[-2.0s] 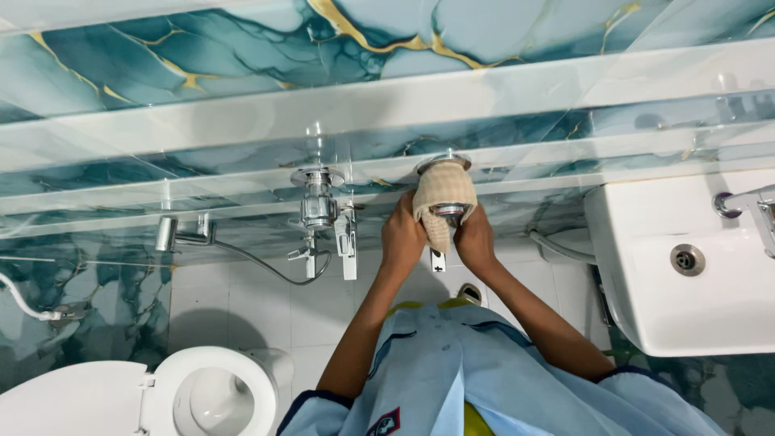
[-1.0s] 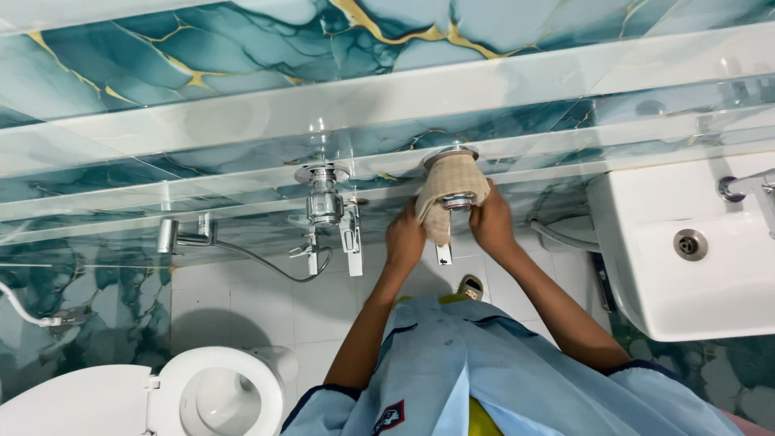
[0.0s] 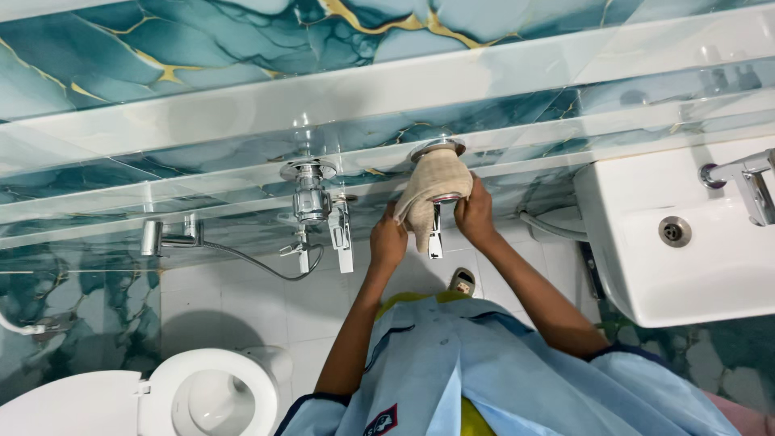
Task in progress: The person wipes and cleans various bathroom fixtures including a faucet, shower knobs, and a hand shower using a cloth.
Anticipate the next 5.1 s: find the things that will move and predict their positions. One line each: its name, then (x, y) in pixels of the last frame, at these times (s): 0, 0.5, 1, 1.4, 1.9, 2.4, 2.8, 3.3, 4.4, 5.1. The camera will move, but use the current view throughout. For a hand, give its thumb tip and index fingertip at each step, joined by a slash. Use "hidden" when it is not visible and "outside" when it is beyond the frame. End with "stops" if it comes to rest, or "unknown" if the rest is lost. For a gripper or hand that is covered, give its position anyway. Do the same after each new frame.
beige cloth: (435, 180) (430, 184) (416, 279) (348, 174) (359, 192) (356, 200) (356, 180) (360, 186) (350, 182) (352, 187)
left hand: (401, 223)/(398, 204) (387, 219)/(386, 203) (431, 271)/(382, 233) (287, 208)/(288, 179) (338, 222)/(321, 196) (331, 236)/(320, 212) (324, 199)/(320, 171) (336, 216)/(325, 201) (334, 223)/(330, 208) (332, 224)/(329, 207)
right hand: (466, 195)/(460, 177) (468, 196)/(464, 182) (455, 281)/(428, 269) (431, 196)/(423, 179) (388, 202)/(379, 185) (393, 200)/(384, 181) (404, 198)/(401, 185) (389, 208)/(382, 189) (389, 195)/(379, 179) (385, 203)/(372, 187)

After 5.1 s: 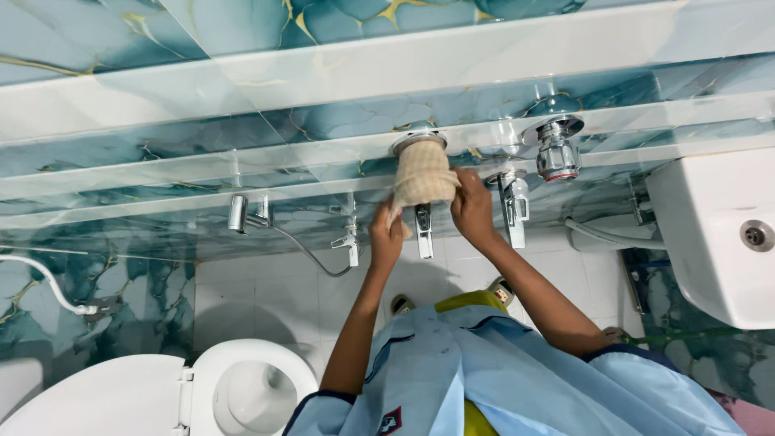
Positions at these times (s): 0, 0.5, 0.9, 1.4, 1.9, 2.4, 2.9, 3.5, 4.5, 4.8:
beige cloth: (424, 176) (417, 177) (440, 233) (419, 215) (424, 212) (421, 247) (430, 254) (512, 241) (497, 220) (482, 234)
left hand: (399, 212)/(398, 194) (382, 272)/(370, 251) (421, 261)/(410, 232) (413, 213)/(408, 208) (422, 208)/(413, 202) (414, 231)/(410, 223) (421, 249)/(414, 245) (483, 254)/(477, 237) (492, 223)/(482, 220) (465, 231)/(458, 228)
right hand: (455, 194)/(447, 176) (479, 225)/(458, 224) (493, 238)/(490, 234) (423, 216)/(419, 202) (433, 204)/(429, 199) (435, 231)/(434, 221) (435, 244)/(434, 233) (523, 254)/(512, 241) (503, 225)/(498, 217) (481, 230)/(475, 221)

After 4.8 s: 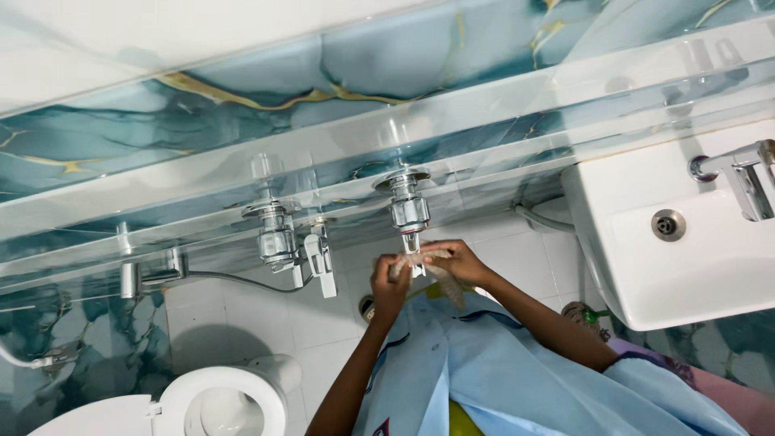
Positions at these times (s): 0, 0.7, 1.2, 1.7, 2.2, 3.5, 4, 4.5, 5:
beige cloth: (426, 263) (401, 278) (399, 266) (410, 262) (420, 190) (414, 191) (424, 195) (428, 189) (368, 253)
left hand: (407, 263)/(399, 261) (393, 274)/(387, 275) (395, 271)/(387, 269) (399, 259)/(394, 254) (395, 221)/(385, 204) (405, 239)/(397, 220) (402, 228)/(395, 212) (410, 231)/(400, 215) (285, 267)/(275, 233)
right hand: (426, 257)/(420, 249) (407, 274)/(401, 263) (411, 265)/(404, 255) (417, 253)/(412, 241) (452, 205)/(440, 180) (443, 212)/(439, 196) (443, 218)/(441, 204) (453, 211)/(451, 196) (468, 252)/(466, 237)

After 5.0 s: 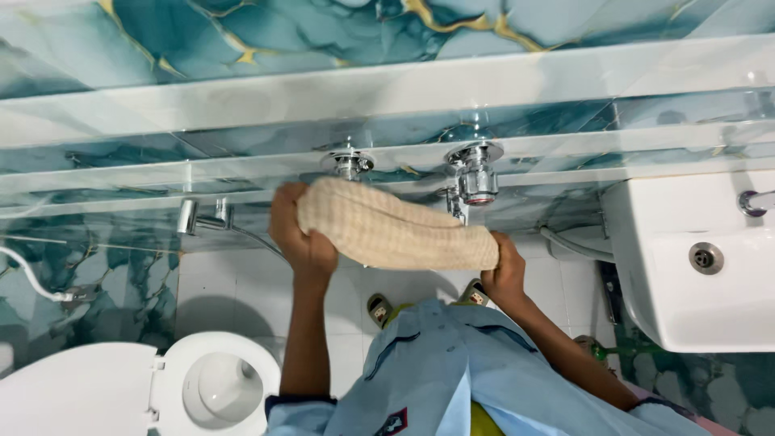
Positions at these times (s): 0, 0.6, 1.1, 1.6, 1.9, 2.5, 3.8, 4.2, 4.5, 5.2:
beige cloth: (394, 230) (380, 180) (401, 181) (394, 178) (374, 255) (369, 273) (297, 286) (319, 272) (249, 242) (188, 274)
chrome hand sprayer with hose: (196, 219) (196, 219) (196, 219) (196, 219) (196, 219) (196, 219) (196, 219) (207, 230) (148, 257) (60, 300)
left hand: (317, 225)/(316, 190) (364, 216)/(364, 209) (373, 217)/(369, 202) (351, 209)/(340, 189) (249, 265)/(234, 249) (271, 336)/(265, 329) (241, 295)/(267, 272) (258, 223)/(249, 217) (235, 248)/(237, 239) (210, 287)/(217, 271)
right hand: (486, 251)/(487, 235) (414, 204)/(410, 189) (420, 209)/(418, 193) (439, 230)/(436, 223) (506, 239)/(503, 233) (428, 209)/(442, 207) (302, 302)/(299, 265) (323, 286)/(323, 257) (261, 264)/(248, 248) (218, 280)/(187, 271)

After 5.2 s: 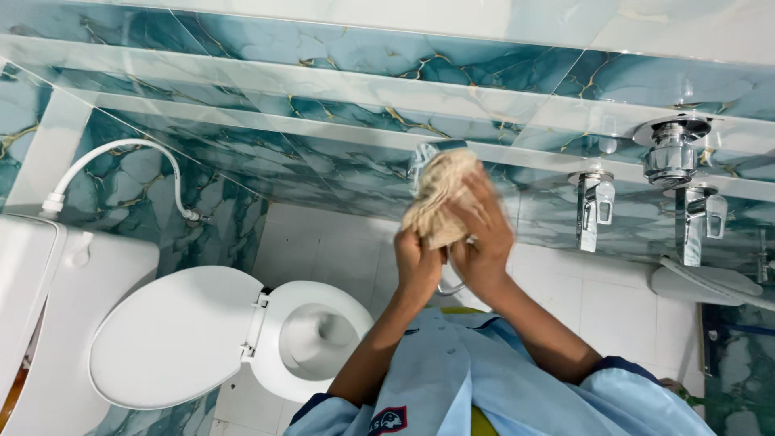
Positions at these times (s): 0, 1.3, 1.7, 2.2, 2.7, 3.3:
beige cloth: (443, 197) (411, 264) (402, 260) (412, 250) (404, 257) (395, 258)
chrome hand sprayer with hose: (424, 176) (310, 231) (267, 255) (42, 361) (132, 300) (272, 256)
left hand: (435, 218)/(438, 206) (327, 241)/(339, 215) (282, 265)/(290, 208) (120, 319)/(141, 251) (201, 277)/(214, 218) (317, 250)/(282, 210)
right hand: (461, 212)/(456, 192) (410, 289)/(410, 230) (399, 281)/(403, 239) (404, 265)/(407, 234) (401, 273)/(403, 247) (390, 287)/(384, 243)

